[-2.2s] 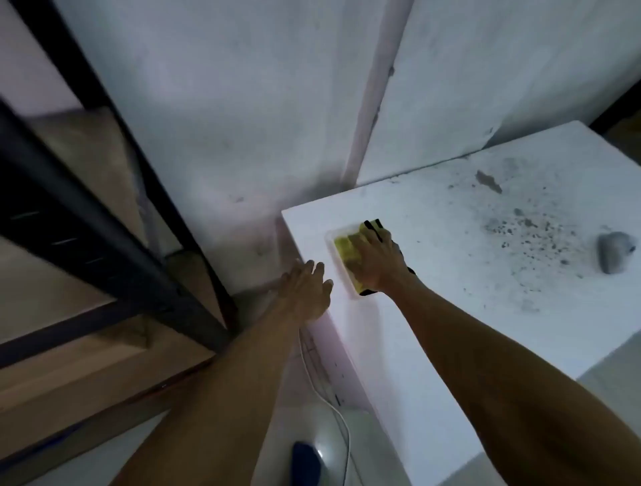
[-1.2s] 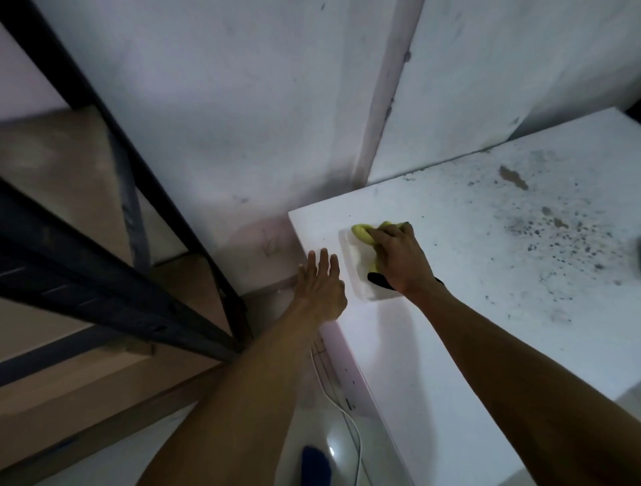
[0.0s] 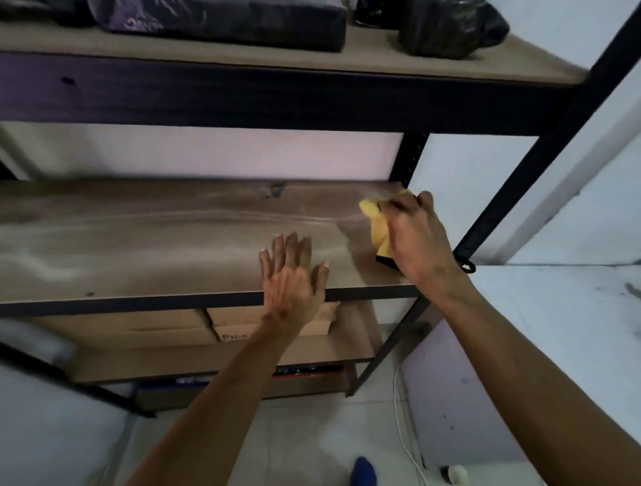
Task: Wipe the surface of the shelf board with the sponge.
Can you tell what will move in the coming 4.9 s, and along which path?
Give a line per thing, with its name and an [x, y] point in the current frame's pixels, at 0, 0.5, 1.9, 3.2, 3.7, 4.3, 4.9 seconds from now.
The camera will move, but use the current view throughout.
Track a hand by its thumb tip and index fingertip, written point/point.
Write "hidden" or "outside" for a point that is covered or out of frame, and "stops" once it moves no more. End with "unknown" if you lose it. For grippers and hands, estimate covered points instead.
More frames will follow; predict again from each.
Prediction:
yellow cleaning cloth with black trim: [383, 230] [379, 243] [390, 209] [394, 230] [395, 232] [400, 230] [384, 248]
left hand: [325, 264]/[306, 233] [330, 264]/[313, 237] [320, 269]/[302, 243] [318, 269]/[300, 244] [309, 270]/[288, 241] [307, 271]/[285, 244] [305, 274]/[289, 247]
right hand: [405, 229]/[387, 203] [369, 244]/[379, 224] [386, 208]/[388, 193] [381, 231]/[392, 215] [386, 230]/[390, 213] [394, 237]/[398, 214] [374, 256]/[381, 232]

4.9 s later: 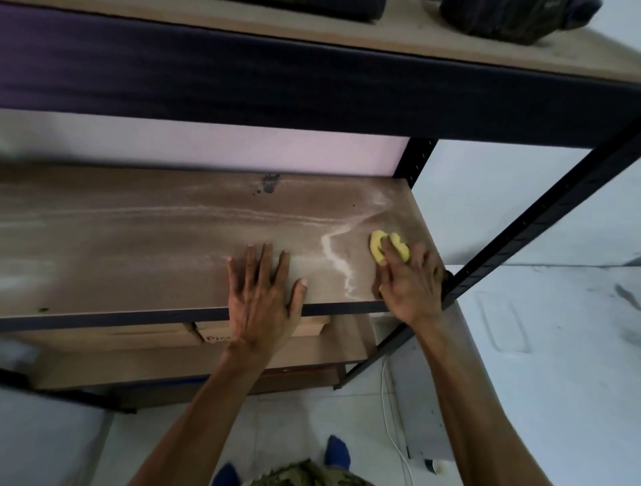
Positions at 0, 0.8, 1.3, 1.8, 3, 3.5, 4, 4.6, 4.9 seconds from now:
yellow cleaning cloth with black trim: [390, 255] [367, 232] [356, 234] [366, 219] [319, 224] [320, 226] [308, 218] [336, 215] [351, 216]
left hand: [303, 284]/[285, 251] [300, 285]/[279, 255] [302, 280]/[282, 251] [302, 277]/[283, 244] [299, 276]/[275, 238] stops
right hand: [380, 264]/[387, 236] [361, 237]/[357, 209] [351, 242]/[343, 221] [363, 226]/[357, 204] [325, 235]/[309, 220] [324, 235]/[312, 225] [316, 229]/[299, 219] [340, 226]/[328, 207] [345, 226]/[342, 204]

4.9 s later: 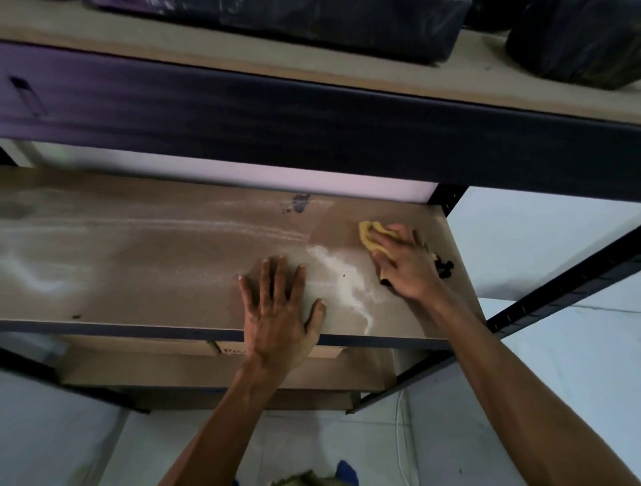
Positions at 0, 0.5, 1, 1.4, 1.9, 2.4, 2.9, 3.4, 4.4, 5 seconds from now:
yellow cleaning cloth with black trim: [381, 243] [402, 258] [389, 254] [395, 222] [353, 201] [335, 199] [340, 253] [346, 247] [350, 271] [339, 264]
left hand: [324, 304]/[302, 261] [324, 303]/[303, 261] [323, 302]/[303, 263] [321, 303]/[302, 262] [310, 301]/[287, 260] [308, 300]/[286, 262] [308, 304]/[286, 265] stops
right hand: [374, 253]/[372, 229] [392, 265]/[398, 242] [379, 259]/[381, 236] [389, 224]/[393, 205] [350, 204]/[345, 188] [336, 199]/[327, 184] [347, 260]/[327, 243] [347, 255]/[337, 231] [336, 284]/[348, 251] [329, 273]/[340, 243]

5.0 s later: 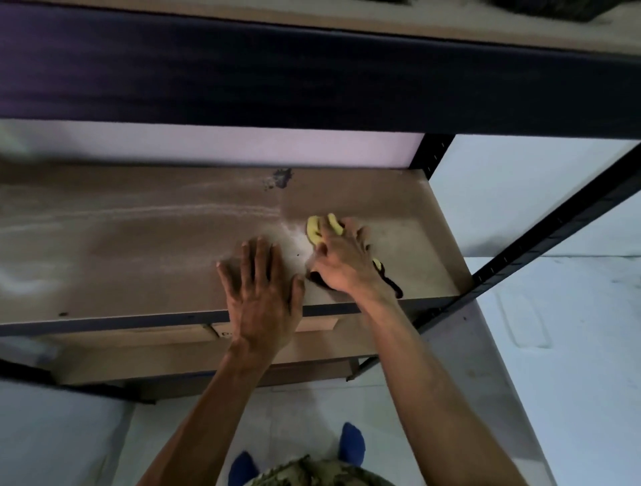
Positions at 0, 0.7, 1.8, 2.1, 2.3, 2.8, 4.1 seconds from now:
yellow cleaning cloth with black trim: [327, 236] [384, 224] [366, 204] [334, 220] [364, 200] [323, 216] [315, 235]
right hand: [317, 246]/[325, 215] [374, 232]/[375, 206] [362, 207]/[358, 190] [334, 229]/[322, 208] [359, 208]/[353, 189] [320, 227]/[308, 206] [317, 246]/[303, 223]

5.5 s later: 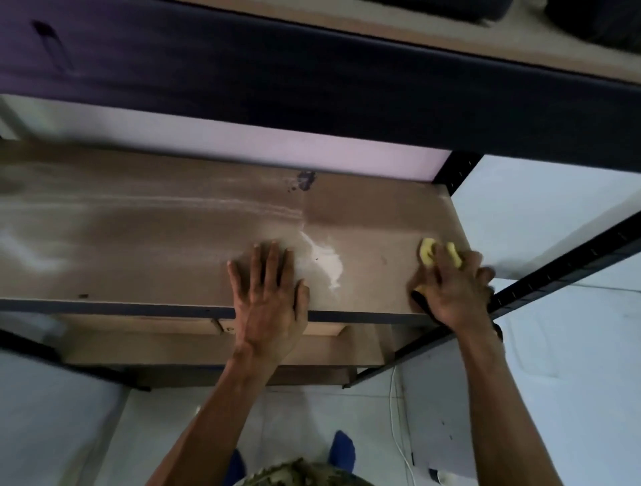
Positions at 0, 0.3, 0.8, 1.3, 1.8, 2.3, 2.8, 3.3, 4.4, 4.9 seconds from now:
yellow cleaning cloth with black trim: [441, 262] [340, 248] [351, 248] [386, 238] [414, 235] [440, 259] [392, 243] [338, 248] [335, 241] [359, 233]
right hand: [428, 267]/[442, 243] [327, 259]/[338, 225] [332, 265]/[350, 226] [370, 253]/[384, 223] [403, 241]/[411, 221] [429, 276]/[443, 243] [375, 259]/[384, 221] [336, 259]/[333, 223] [340, 250]/[328, 225] [360, 243]/[350, 219]

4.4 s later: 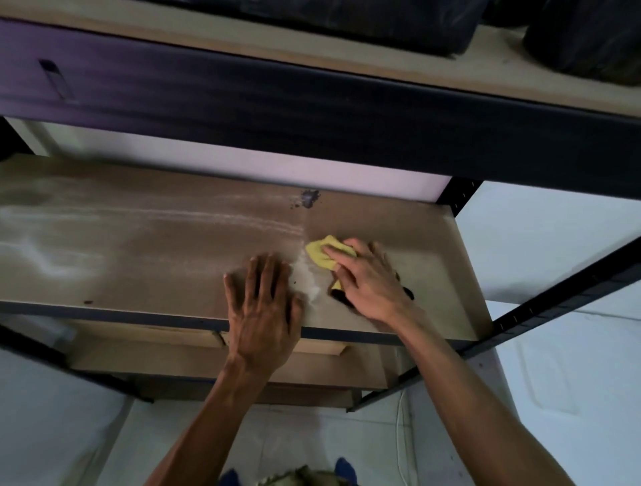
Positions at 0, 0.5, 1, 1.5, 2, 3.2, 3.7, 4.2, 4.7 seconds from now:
yellow cleaning cloth with black trim: [333, 259] [358, 251] [387, 218] [347, 189] [312, 185] [374, 245] [303, 247] [308, 260] [390, 277]
left hand: [299, 297]/[286, 265] [298, 299]/[285, 265] [298, 298]/[286, 264] [277, 296]/[256, 260] [272, 294]/[251, 260] [252, 301]/[235, 267] [237, 303]/[224, 268] [231, 300]/[218, 262] [228, 299]/[218, 262]
right hand: [337, 268]/[326, 242] [358, 261]/[349, 236] [383, 232]/[382, 207] [348, 197]/[344, 174] [318, 194]/[307, 172] [368, 254]/[370, 226] [298, 254]/[301, 227] [290, 267]/[306, 244] [379, 282]/[391, 256]

